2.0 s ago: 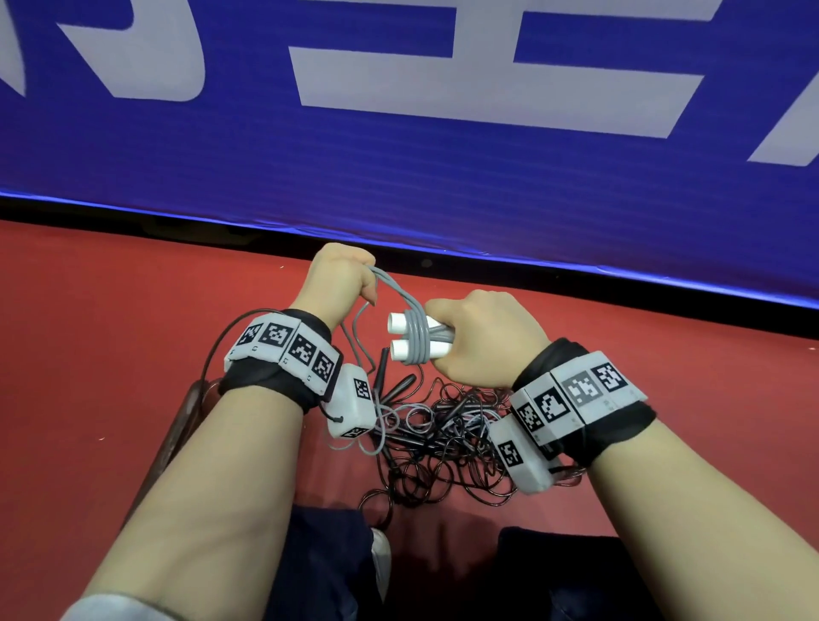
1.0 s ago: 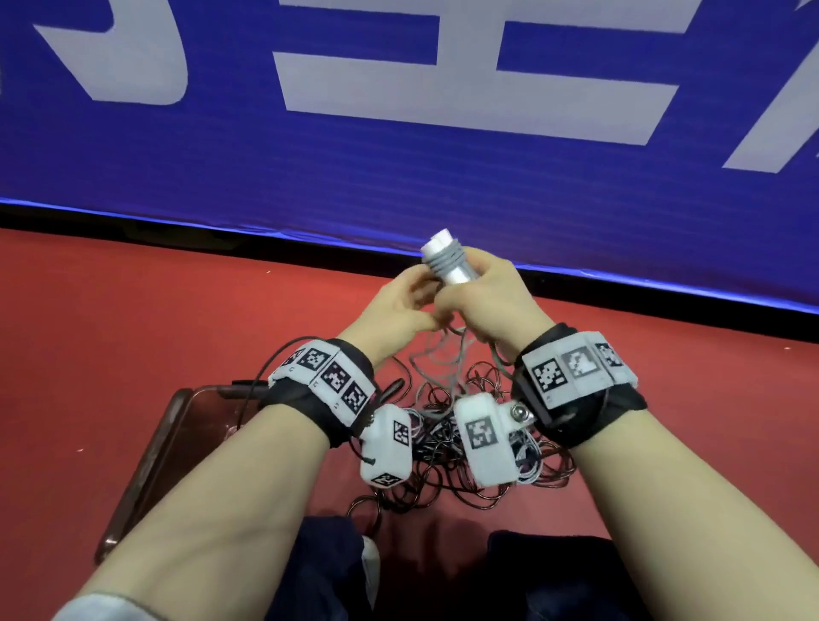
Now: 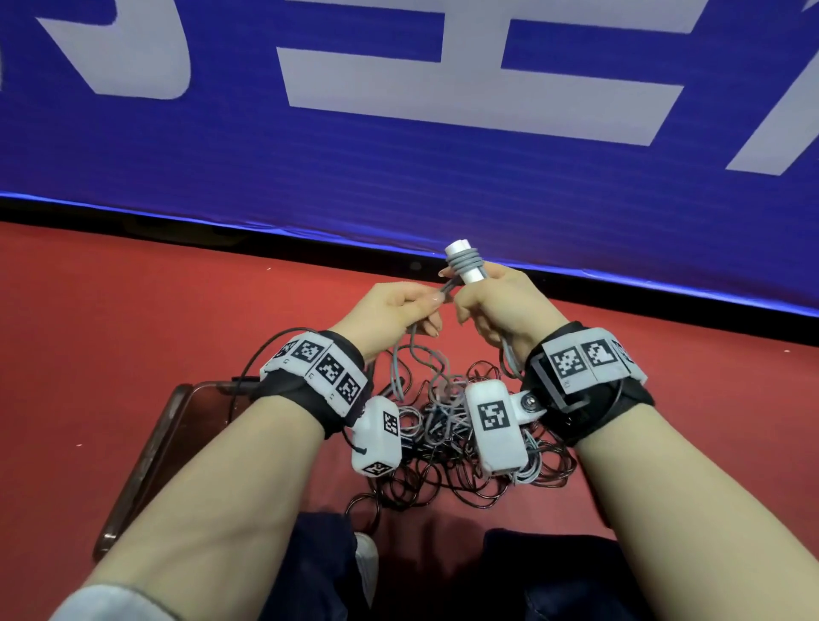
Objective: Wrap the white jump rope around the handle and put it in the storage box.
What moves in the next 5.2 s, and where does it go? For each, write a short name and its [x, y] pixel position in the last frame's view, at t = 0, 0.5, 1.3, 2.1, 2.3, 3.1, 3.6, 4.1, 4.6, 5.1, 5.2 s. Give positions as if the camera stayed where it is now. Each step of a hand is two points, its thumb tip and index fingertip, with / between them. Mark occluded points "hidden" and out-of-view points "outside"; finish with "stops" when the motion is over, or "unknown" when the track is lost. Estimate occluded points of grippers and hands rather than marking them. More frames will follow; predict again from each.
white-handled jump rope with gray cord: [471, 274] [468, 293] [450, 295] [446, 308] [445, 293] [451, 289] [448, 284] [456, 283] [451, 301] [444, 305] [450, 310]
left hand: [438, 298]/[443, 318] [481, 288]/[444, 322] [437, 286]/[411, 328] [432, 322]/[435, 340] [460, 298]/[446, 324] [442, 273]/[448, 295] [433, 275]/[426, 304] [420, 285]/[422, 313] [439, 305]/[446, 323] [449, 278]/[446, 312] [457, 287]/[453, 319]
right hand: [463, 318]/[450, 294] [462, 320]/[455, 314] [426, 325]/[431, 299] [452, 326]/[454, 311] [466, 325]/[460, 301] [413, 314]/[431, 338] [416, 317]/[420, 315] [434, 321]/[452, 321] [458, 326]/[459, 325] [427, 333]/[448, 320] [431, 347]/[437, 334]

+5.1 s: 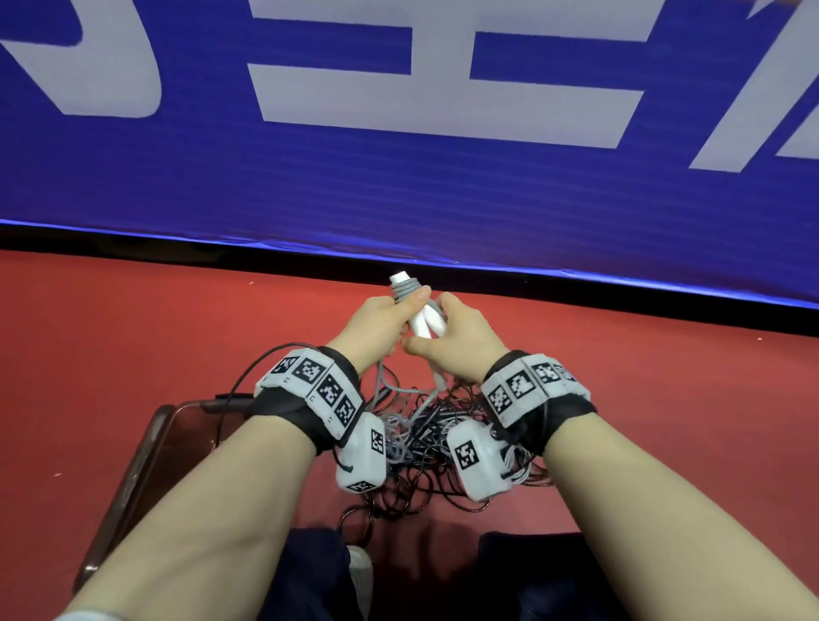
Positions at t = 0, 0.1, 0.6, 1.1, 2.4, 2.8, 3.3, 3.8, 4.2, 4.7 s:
white-handled jump rope with gray cord: [422, 312] [428, 317] [418, 302] [407, 283] [408, 299] [423, 306] [412, 289] [419, 288] [413, 296] [414, 293]
left hand: [426, 285]/[424, 320] [433, 294]/[432, 326] [412, 282]/[427, 310] [390, 254]/[390, 300] [426, 283]/[403, 320] [432, 293]/[417, 328] [403, 280]/[406, 313] [410, 287]/[399, 325] [425, 273]/[420, 321] [417, 275]/[421, 308]
right hand: [407, 341]/[427, 327] [411, 355]/[416, 342] [383, 328]/[417, 355] [376, 314]/[387, 320] [426, 319]/[429, 309] [400, 346]/[402, 342] [385, 315]/[382, 337] [413, 325]/[425, 319] [443, 318]/[438, 306] [405, 335]/[416, 325]

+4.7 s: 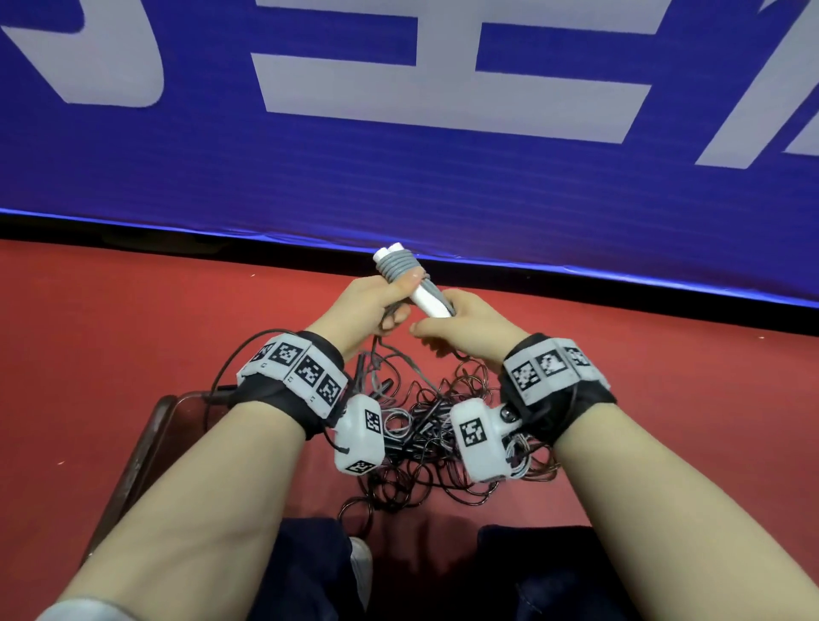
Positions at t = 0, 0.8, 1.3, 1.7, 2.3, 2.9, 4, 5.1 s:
left hand: [421, 268]/[425, 301] [411, 278]/[396, 313] [403, 275]/[392, 318] [405, 270]/[411, 312] [432, 282]/[406, 320] [406, 266]/[394, 324] [410, 282]/[413, 322] [405, 268]/[408, 298]
right hand: [409, 328]/[420, 318] [407, 296]/[416, 320] [403, 296]/[417, 319] [419, 305]/[432, 305] [404, 334]/[408, 333] [405, 296]/[401, 320] [420, 307]/[433, 305] [419, 280]/[407, 314]

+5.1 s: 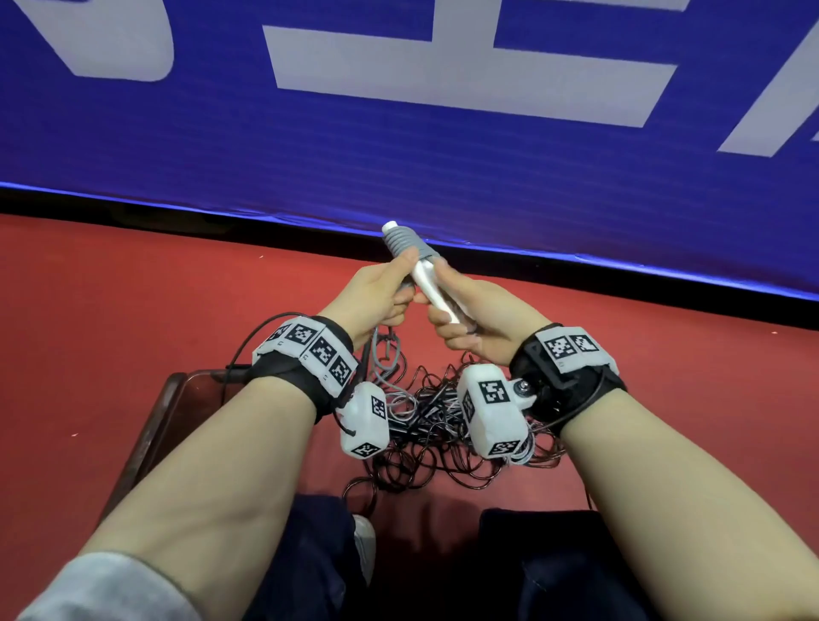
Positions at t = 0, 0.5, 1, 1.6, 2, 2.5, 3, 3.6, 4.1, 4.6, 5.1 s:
white-handled jump rope with gray cord: [422, 266] [422, 255] [427, 267] [404, 277] [422, 275] [424, 268] [430, 270] [403, 281] [421, 266] [425, 264] [421, 275]
left hand: [417, 249]/[419, 279] [412, 244]/[415, 289] [426, 271]/[405, 303] [423, 260]/[404, 300] [426, 262]/[411, 291] [424, 259]/[411, 292] [428, 266]/[409, 305] [424, 272]/[407, 303] [424, 257]/[426, 288] [419, 258]/[413, 303] [417, 262]/[425, 307]
right hand: [432, 261]/[418, 295] [424, 256]/[425, 294] [426, 281]/[447, 300] [420, 298]/[429, 281] [411, 284]/[406, 308] [410, 291]/[421, 305] [427, 296]/[441, 291] [422, 308]/[423, 294] [410, 294]/[424, 320] [426, 267]/[433, 303] [433, 295]/[446, 291]

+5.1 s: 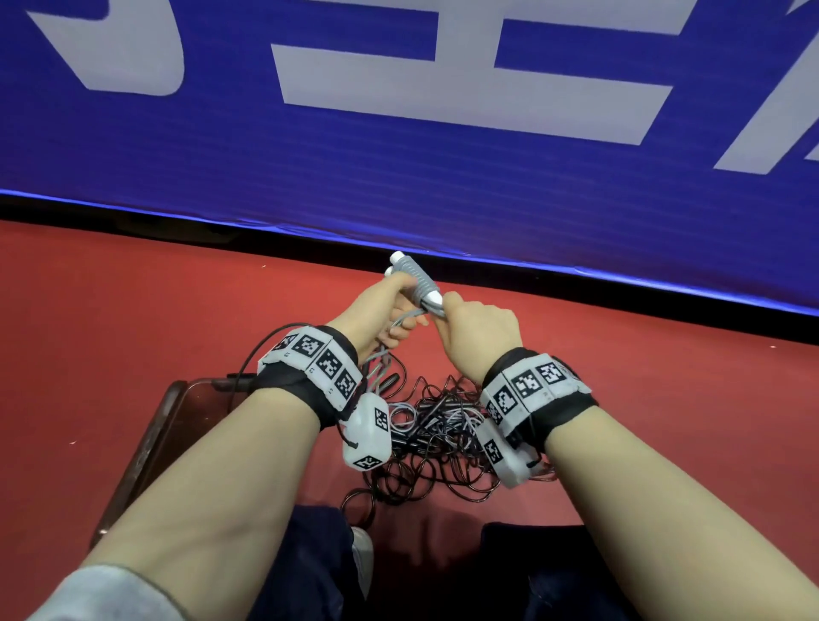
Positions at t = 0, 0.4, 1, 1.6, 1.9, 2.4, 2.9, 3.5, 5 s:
white-handled jump rope with gray cord: [422, 287] [408, 288] [424, 269] [426, 271] [418, 280] [417, 273] [414, 263] [422, 274] [421, 280]
left hand: [419, 274]/[426, 318] [429, 277]/[414, 313] [424, 260]/[434, 296] [418, 267]/[412, 316] [441, 261]/[426, 323] [429, 268]/[426, 307] [413, 252]/[436, 286] [430, 282]/[421, 323] [444, 270]/[433, 311]
right hand: [434, 307]/[447, 303] [413, 323]/[435, 322] [424, 287]/[419, 321] [426, 302]/[431, 318] [436, 317]/[445, 308] [410, 323]/[420, 332] [426, 281]/[413, 311] [433, 310]/[446, 329] [445, 316]/[451, 313]

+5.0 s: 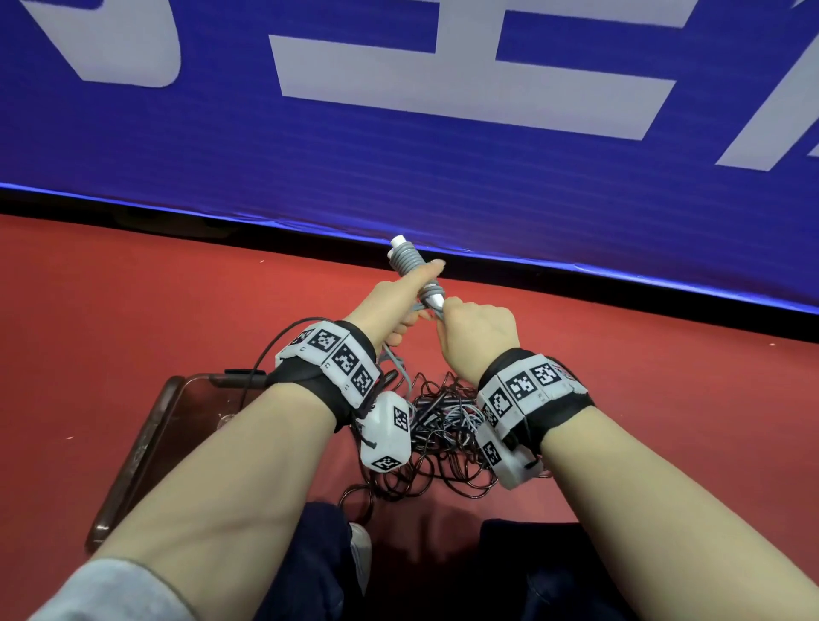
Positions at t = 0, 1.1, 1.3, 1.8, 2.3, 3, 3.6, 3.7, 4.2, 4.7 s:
left hand: [444, 265]/[432, 307] [430, 263]/[429, 313] [423, 258]/[415, 309] [443, 267]/[423, 318] [428, 273]/[421, 304] [427, 268]/[419, 314] [446, 272]/[418, 314] [440, 271]/[419, 311] [425, 260]/[419, 295] [426, 274]/[418, 308]
right hand: [444, 312]/[451, 310] [421, 304]/[430, 326] [421, 306]/[434, 324] [441, 310]/[446, 315] [410, 304]/[413, 321] [430, 300]/[434, 310] [442, 311]/[440, 303] [436, 309]/[438, 300] [424, 291]/[412, 305] [428, 294]/[433, 316]

